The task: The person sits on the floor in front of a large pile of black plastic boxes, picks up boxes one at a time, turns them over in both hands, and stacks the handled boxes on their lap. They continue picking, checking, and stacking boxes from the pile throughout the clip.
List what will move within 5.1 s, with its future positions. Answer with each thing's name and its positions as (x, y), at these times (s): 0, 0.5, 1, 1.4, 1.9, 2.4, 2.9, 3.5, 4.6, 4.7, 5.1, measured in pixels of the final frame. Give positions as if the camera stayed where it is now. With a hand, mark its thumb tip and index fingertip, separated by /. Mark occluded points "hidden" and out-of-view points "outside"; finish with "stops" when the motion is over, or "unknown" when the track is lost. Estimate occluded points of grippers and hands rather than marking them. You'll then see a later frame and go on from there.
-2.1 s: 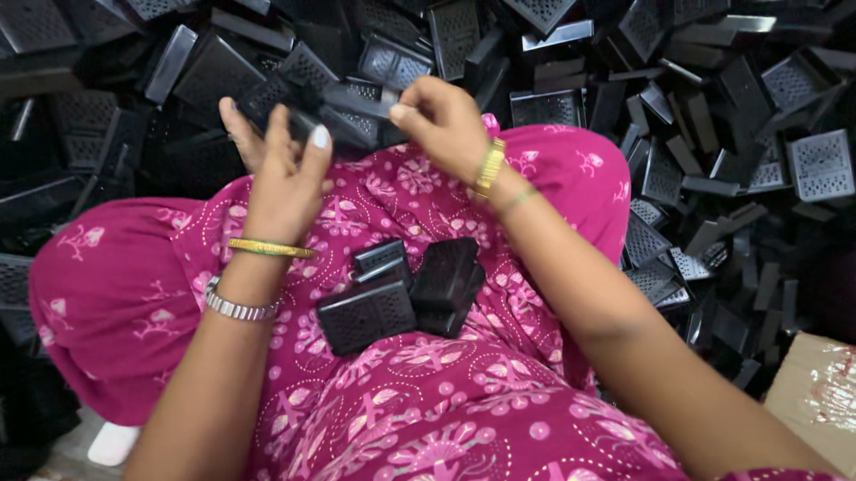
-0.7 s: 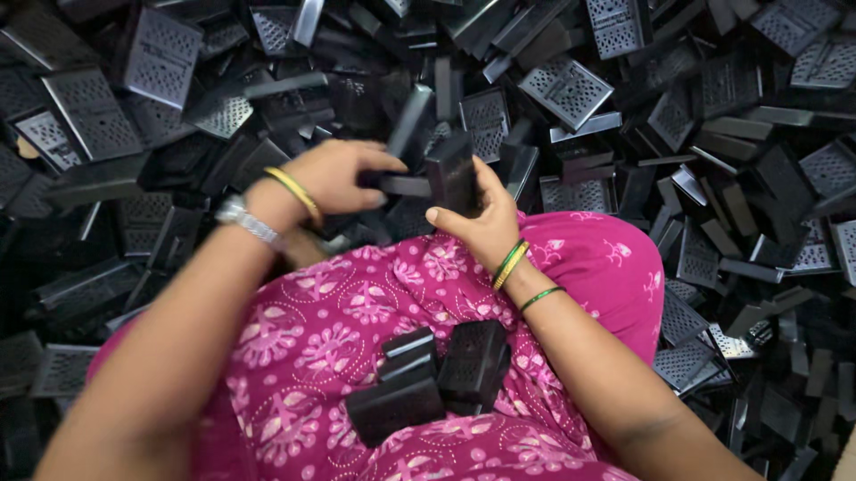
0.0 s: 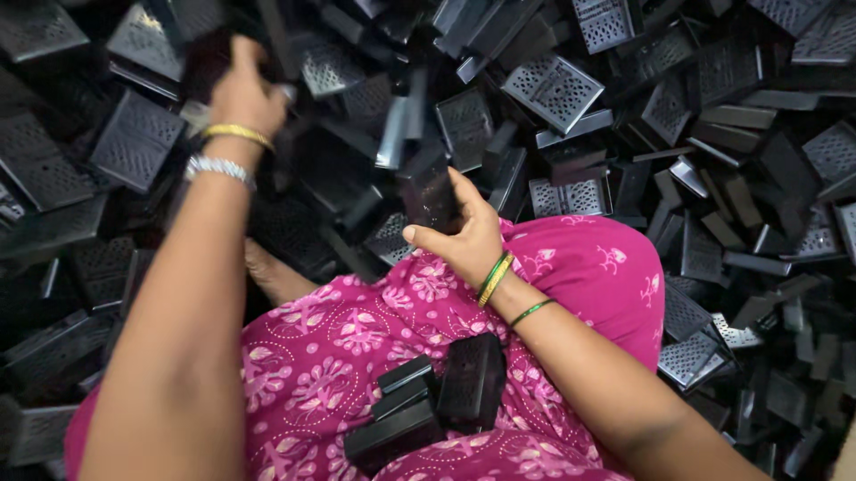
black perforated plastic box half: (427, 194) (445, 172) (418, 203) (405, 199) (428, 248) (443, 196) (590, 141) (544, 132) (398, 272) (392, 266) (402, 281)
black plastic box half: hidden hidden hidden hidden hidden hidden hidden hidden (357, 267) (366, 269) (379, 288)
left hand: (289, 79)/(261, 37) (307, 183)/(311, 166) outside (330, 80)/(353, 34) (546, 18)/outside (418, 99)/(417, 67) (286, 111)/(277, 107) (389, 83)/(373, 40) (384, 308)/(343, 218) (393, 306)/(349, 218) (401, 321)/(363, 240)
right hand: (410, 234)/(430, 168) (422, 216)/(452, 147) (398, 246)/(433, 173) (387, 247)/(409, 174) (404, 295)/(457, 188) (416, 251)/(473, 165) (543, 178)/(580, 127) (516, 163)/(550, 113) (411, 322)/(405, 239) (408, 325)/(399, 246) (401, 355)/(398, 262)

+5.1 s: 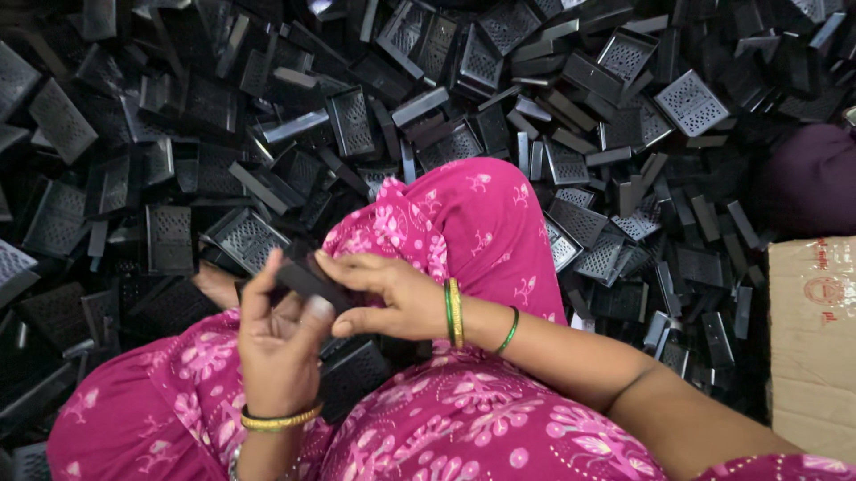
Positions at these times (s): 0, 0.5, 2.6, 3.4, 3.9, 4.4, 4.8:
black perforated plastic box half: (321, 273) (345, 257) hidden hidden hidden hidden hidden
black plastic box half: (302, 283) (312, 255) hidden hidden hidden hidden hidden
closed black perforated box: (353, 375) (353, 375) (406, 319) (486, 295) hidden hidden hidden
closed black plastic box: (342, 338) (342, 338) (427, 347) (452, 248) hidden hidden hidden
left hand: (327, 304)/(279, 248) (341, 306)/(295, 282) (406, 309)/(414, 289) (479, 291)/(416, 208) (420, 284)/(426, 255) (328, 272)/(343, 256) (309, 299)/(322, 278)
right hand: (338, 335)/(315, 259) (383, 270)/(355, 239) (801, 217)/(813, 206) (494, 313)/(493, 225) unknown

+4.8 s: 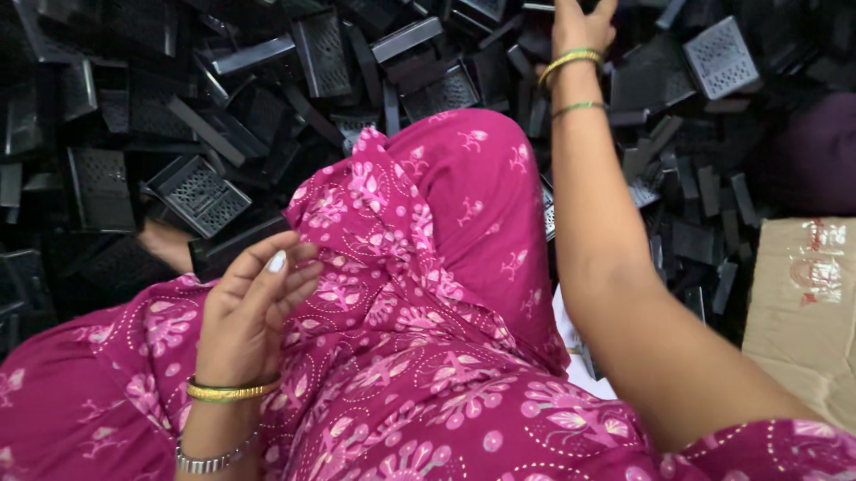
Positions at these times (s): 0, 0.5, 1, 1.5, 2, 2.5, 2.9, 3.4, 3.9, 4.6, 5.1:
black perforated plastic box half: hidden hidden hidden (284, 259) (301, 240) (301, 242) (329, 259) (321, 248) (331, 243) hidden hidden
black perforated plastic box half: hidden hidden hidden hidden outside (339, 88) (312, 232) (309, 267) (322, 259) (347, 309) (334, 328)
left hand: (276, 262)/(292, 238) (304, 249)/(319, 229) (287, 252)/(299, 228) (252, 252)/(266, 230) (273, 236)/(263, 201) (274, 235)/(262, 200) (309, 256)/(294, 206) (316, 251)/(279, 205) (334, 240)/(297, 198) (341, 281)/(328, 267) (321, 262)/(292, 241)
right hand: outside (432, 32)/outside (367, 154)/(315, 120) (374, 154)/(351, 132) (437, 57)/(435, 24) (401, 92)/(389, 45) (346, 205)/(329, 191) (365, 261)/(333, 213) (358, 272)/(335, 216) (364, 118)/(348, 66) (382, 101)/(390, 82)

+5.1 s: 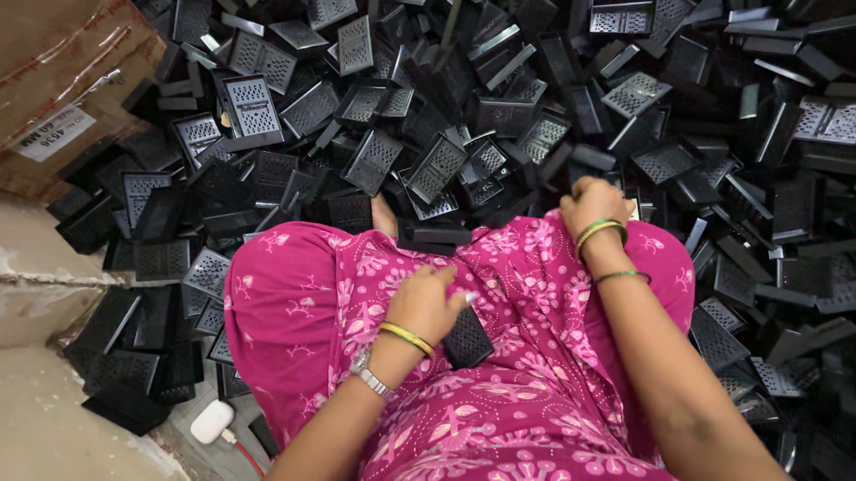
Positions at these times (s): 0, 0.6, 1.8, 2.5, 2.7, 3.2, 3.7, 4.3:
black plastic box half: hidden hidden hidden hidden hidden hidden (607, 172) (486, 264)
left hand: (466, 292)/(451, 266) (472, 272)/(475, 265) (425, 268)/(431, 261) (413, 268)/(419, 259) (406, 272)/(411, 263) (421, 276)/(425, 267) (430, 266)/(439, 260) (436, 266)/(446, 257)
right hand: (562, 201)/(575, 191) (463, 311)/(486, 237) unknown

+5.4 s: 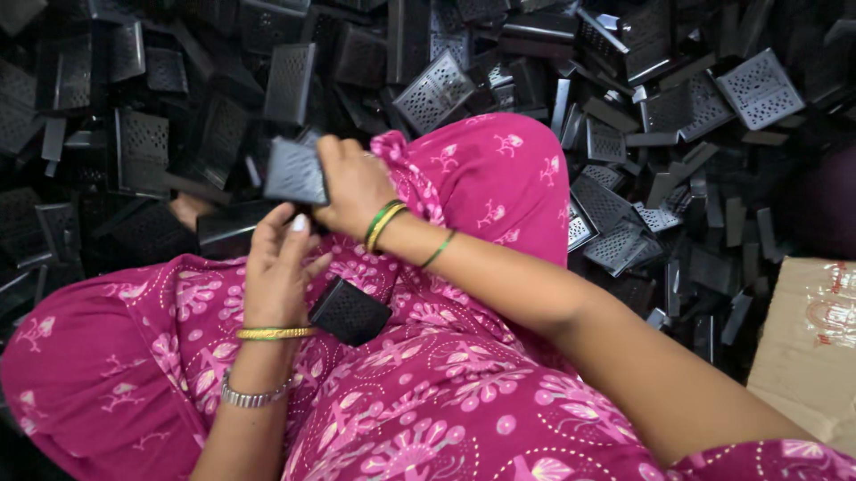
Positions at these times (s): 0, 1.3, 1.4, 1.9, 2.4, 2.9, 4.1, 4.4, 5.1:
black plastic box half: hidden (296, 219) (312, 226) (330, 245) hidden hidden hidden hidden hidden
black plastic box half: hidden (342, 209) (317, 233) (337, 250) (360, 307) (339, 325) stops
black plastic box half: hidden hidden hidden hidden hidden (306, 238) (306, 203) (300, 230) hidden
black perforated plastic box half: hidden hidden hidden hidden hidden hidden (335, 190) (323, 224) (348, 302)
left hand: (298, 223)/(296, 208) (289, 232)/(248, 175) (321, 241)/(279, 179) (308, 254)/(290, 209) (352, 295)/(334, 282) (283, 234)/(296, 217) (319, 209)/(276, 142) (313, 241)/(270, 186) (304, 287)/(294, 243)
right hand: (316, 205)/(324, 146) (352, 246)/(342, 175) (351, 243)/(335, 188) (353, 275)/(335, 231) (346, 126)/(353, 108) (337, 251)/(329, 195) (353, 197)/(332, 167) (342, 227)/(327, 201) (367, 310)/(334, 268)

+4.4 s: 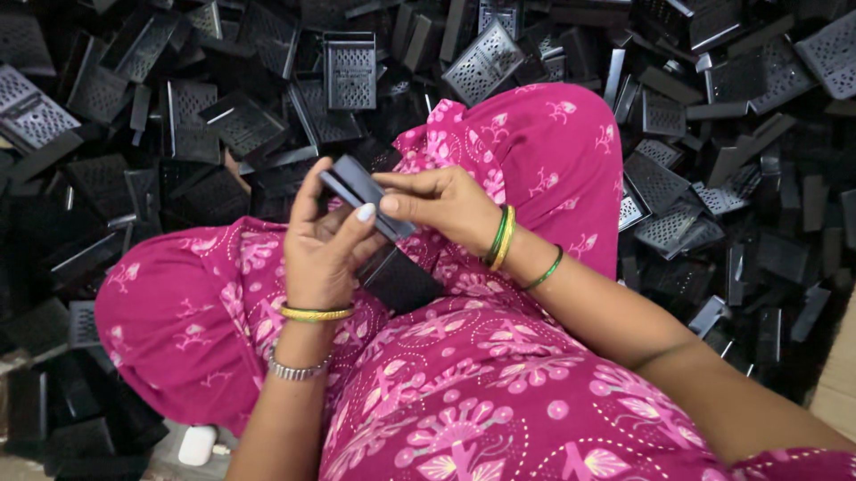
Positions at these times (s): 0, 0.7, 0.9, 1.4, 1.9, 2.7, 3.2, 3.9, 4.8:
black perforated plastic box half: (365, 168) (365, 168) (365, 168) (355, 168) (392, 192) (491, 83) (483, 82) (481, 96) (475, 86)
black perforated plastic box half: (373, 195) (397, 270) (399, 281) (413, 266) stops
shiny perforated plastic tray: hidden hidden hidden (352, 72) (352, 72) (352, 72) (352, 72) hidden (243, 150)
left hand: (363, 212)/(324, 160) (353, 257)/(345, 214) (370, 272)/(371, 245) (346, 253)/(325, 227) (371, 189)/(372, 193) (439, 108)/(430, 102) (469, 59)/(407, 67) (390, 53)/(376, 35) (180, 129)/(171, 121)
right hand: (390, 200)/(376, 177) (412, 281)/(382, 240) (413, 289)/(383, 254) (376, 170)/(363, 152) (402, 237)/(404, 151) (474, 127)/(501, 72) (468, 131)/(493, 74) (464, 142)/(488, 85) (457, 134)/(490, 65)

